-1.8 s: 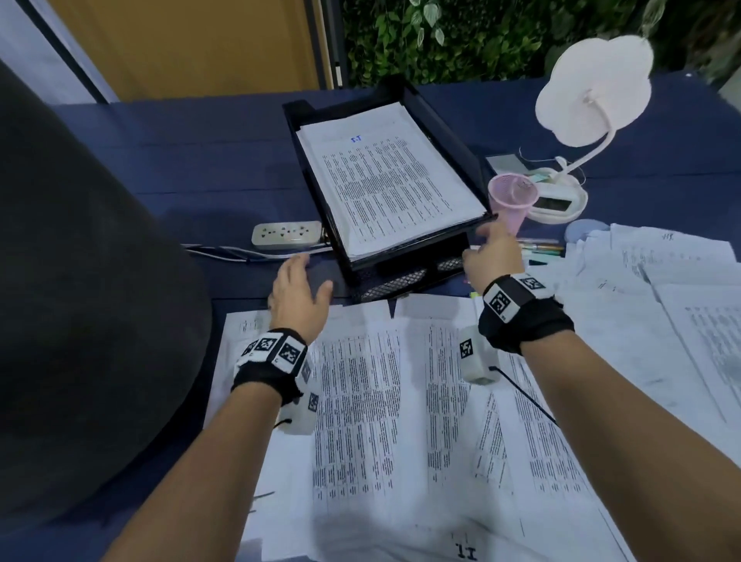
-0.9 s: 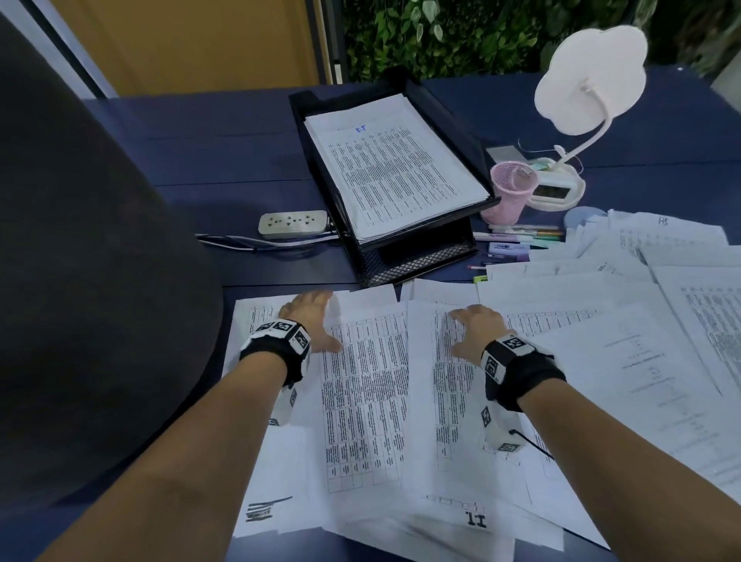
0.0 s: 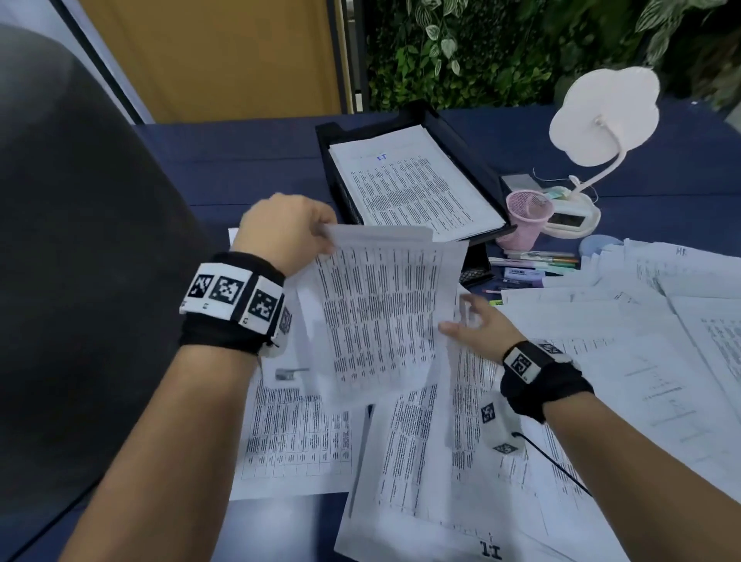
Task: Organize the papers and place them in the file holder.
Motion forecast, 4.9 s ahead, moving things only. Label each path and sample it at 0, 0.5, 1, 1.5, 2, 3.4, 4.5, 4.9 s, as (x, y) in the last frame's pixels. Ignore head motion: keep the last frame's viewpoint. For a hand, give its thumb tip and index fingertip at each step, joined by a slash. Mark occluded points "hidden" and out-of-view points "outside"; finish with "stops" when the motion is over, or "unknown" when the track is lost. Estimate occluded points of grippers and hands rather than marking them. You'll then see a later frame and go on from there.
stack of printed table sheets: (373, 313) (411, 228) (442, 247) (445, 279) (449, 279) (443, 226) (444, 252) (435, 266)
left hand: (332, 243)/(333, 239) (373, 154)/(369, 146) (360, 221)/(296, 197) (359, 353)/(337, 320) (356, 339)/(347, 324) (373, 237)/(355, 221) (390, 252)/(381, 235) (379, 255)/(372, 239)
right hand: (439, 325)/(460, 294) (453, 235)/(461, 217) (485, 251)/(505, 229) (489, 275)/(493, 264) (490, 281)/(494, 271) (474, 260)/(483, 240) (501, 296)/(502, 263) (493, 298)/(488, 288)

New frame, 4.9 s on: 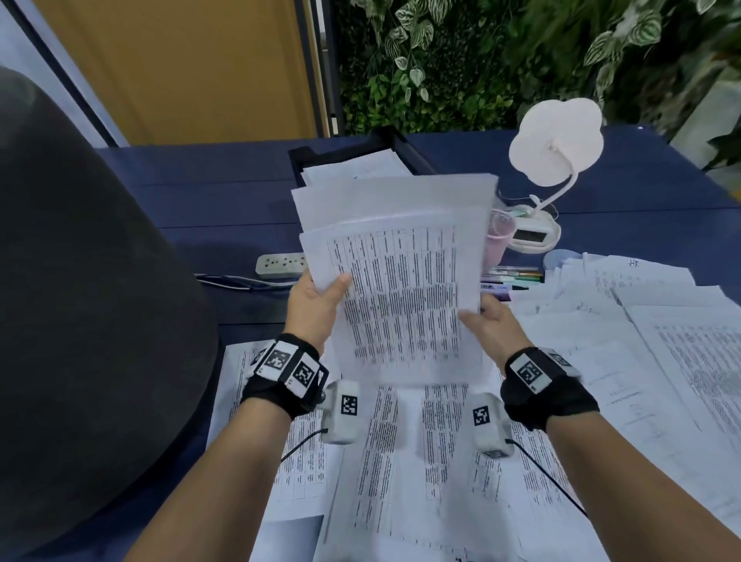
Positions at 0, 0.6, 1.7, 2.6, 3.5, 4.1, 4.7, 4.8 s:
stack of printed table sheets: (402, 284) (419, 366) (421, 263) (427, 286) stops
stack of printed sheets marked IT: (396, 458) (396, 458) (396, 458) (396, 458) (429, 435) (423, 332) (428, 187) (440, 184)
left hand: (347, 275)/(342, 259) (373, 365)/(370, 359) (369, 307)/(354, 300) (369, 381)/(354, 376) (389, 375)/(384, 364) (365, 318)/(368, 303) (338, 238)/(317, 219) (349, 230)/(328, 211)
right hand: (460, 312)/(456, 303) (481, 371)/(474, 370) (455, 280)/(451, 274) (456, 342)/(449, 335) (463, 366)/(475, 329) (471, 381)/(487, 349) (470, 227)/(468, 211) (476, 217)/(477, 189)

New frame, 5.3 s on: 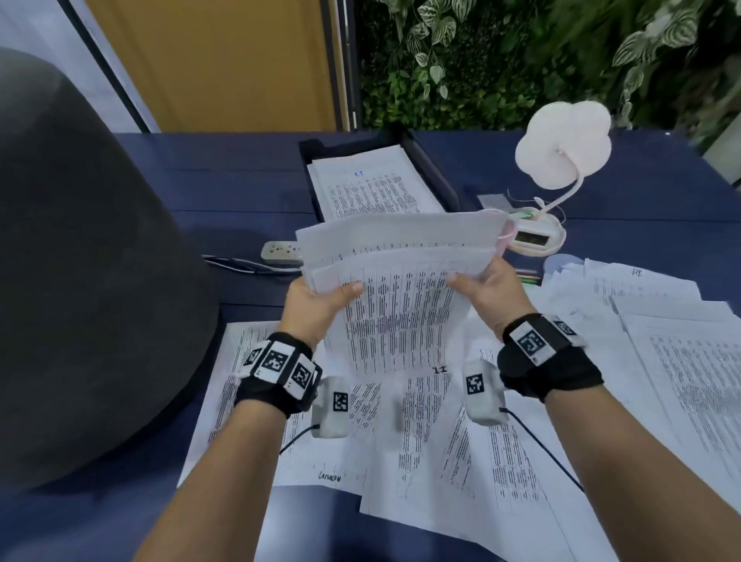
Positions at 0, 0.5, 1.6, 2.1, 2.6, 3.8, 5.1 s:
stack of printed sheets marked IT: (399, 295) (410, 283) (384, 219) (416, 312) (415, 317) (407, 311) (382, 221)
left hand: (361, 289)/(353, 269) (368, 266)/(358, 257) (333, 253)/(333, 261) (340, 274)/(281, 213) (348, 298)/(344, 293) (354, 277)/(341, 256) (351, 279)/(349, 264)
right hand: (435, 272)/(452, 256) (456, 257)/(461, 232) (463, 270)/(468, 262) (472, 291)/(472, 279) (466, 312)/(466, 298) (461, 277)/(450, 278) (457, 278)/(452, 263)

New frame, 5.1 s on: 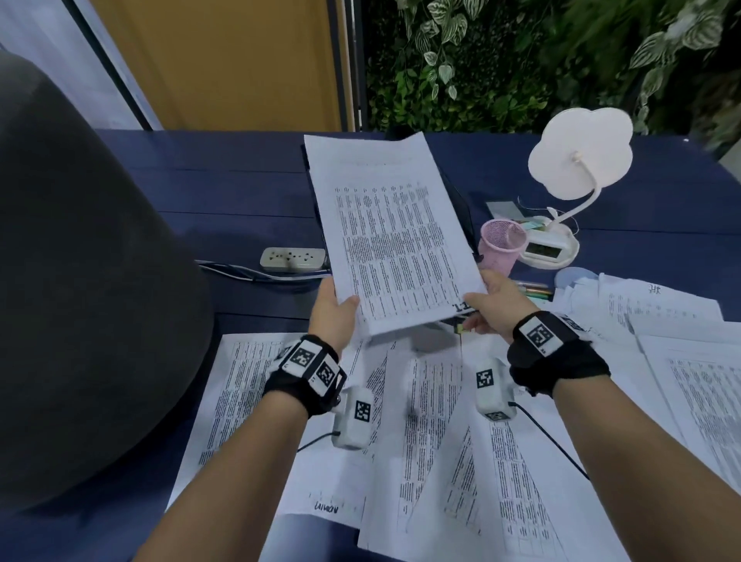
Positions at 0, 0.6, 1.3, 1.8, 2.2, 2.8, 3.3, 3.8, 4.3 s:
stack of printed sheets marked IT: (388, 238) (384, 213) stops
printed table sheet: (241, 400) (241, 400) (241, 400) (241, 400) (280, 404) (242, 283) (313, 314) (389, 360) (397, 327)
left hand: (353, 296)/(351, 279) (362, 259)/(354, 253) (298, 344)/(291, 335) (275, 390)/(233, 382) (285, 399)/(247, 389) (253, 285)/(233, 281) (282, 311)/(273, 288) (339, 375)/(332, 373) (351, 358)/(340, 329)
right hand: (466, 296)/(460, 279) (455, 239)/(453, 238) (429, 311)/(433, 306) (393, 392)/(402, 355) (392, 395)/(402, 354) (382, 382)/(400, 348) (381, 327)/(383, 328) (452, 374)/(454, 383) (442, 330)/(450, 328)

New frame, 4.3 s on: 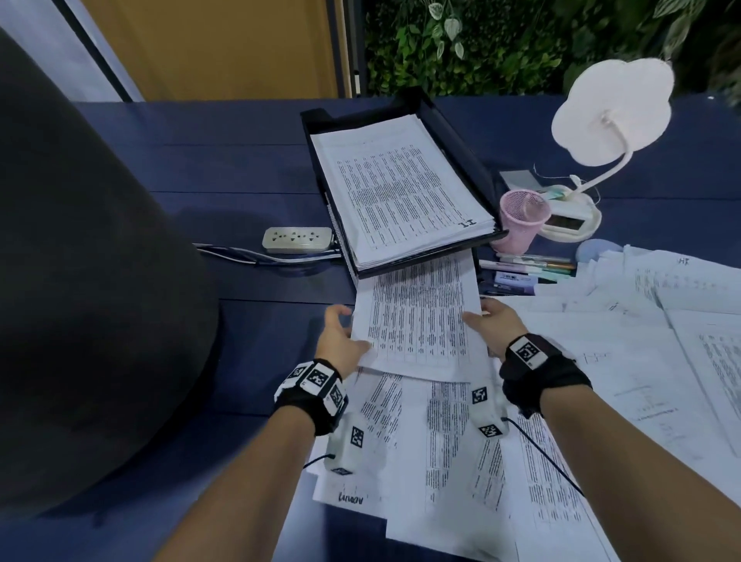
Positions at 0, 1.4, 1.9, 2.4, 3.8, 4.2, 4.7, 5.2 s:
printed table sheet: (417, 311) (413, 280) (419, 274) (419, 274) hidden hidden hidden hidden
printed sheet marked HR: (382, 411) (382, 411) (382, 411) (409, 370) (499, 236) (472, 314) (461, 319) (429, 287)
left hand: (367, 344)/(354, 314) (352, 298)/(345, 264) (396, 315)/(389, 288) (401, 311)/(387, 297) (443, 197)/(449, 185) (423, 290)/(394, 267) (416, 347)/(404, 340) (389, 323)/(370, 310)
right hand: (463, 311)/(469, 308) (473, 274)/(467, 263) (515, 310)/(504, 302) (535, 343)/(542, 318) (505, 285)/(514, 260) (519, 335)/(512, 335) (521, 329)/(511, 329) (492, 289)/(485, 279)

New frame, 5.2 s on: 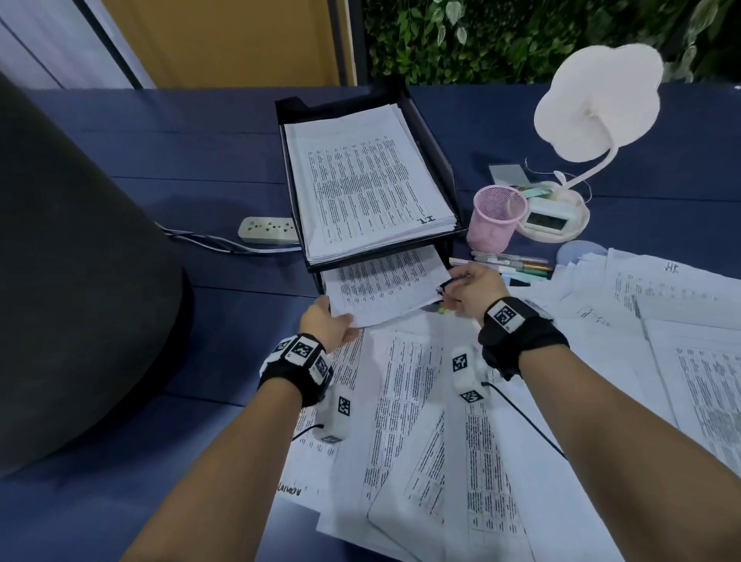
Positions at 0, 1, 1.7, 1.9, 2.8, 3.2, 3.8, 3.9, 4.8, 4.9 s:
stack of sparsely printed sheets: (602, 388) (602, 388) (536, 457) (533, 456) (461, 436) (461, 372) (475, 313) (473, 282) (468, 286) (453, 288)
left hand: (348, 319)/(333, 304) (385, 344)/(377, 338) (468, 393)/(448, 383) (469, 402)/(448, 381) (396, 371)/(381, 364) (417, 354)/(386, 321) (403, 328)/(389, 302) (396, 313)/(384, 285) (398, 300)/(382, 288) (395, 293)/(386, 280)
right hand: (454, 289)/(446, 278) (537, 342)/(533, 331) (585, 400)/(636, 390) (576, 399)/(621, 385) (525, 386)/(545, 370) (539, 353)/(555, 336) (529, 330)/(535, 310) (536, 307)/(543, 285) (524, 315)/(523, 284) (516, 319)/(516, 313)

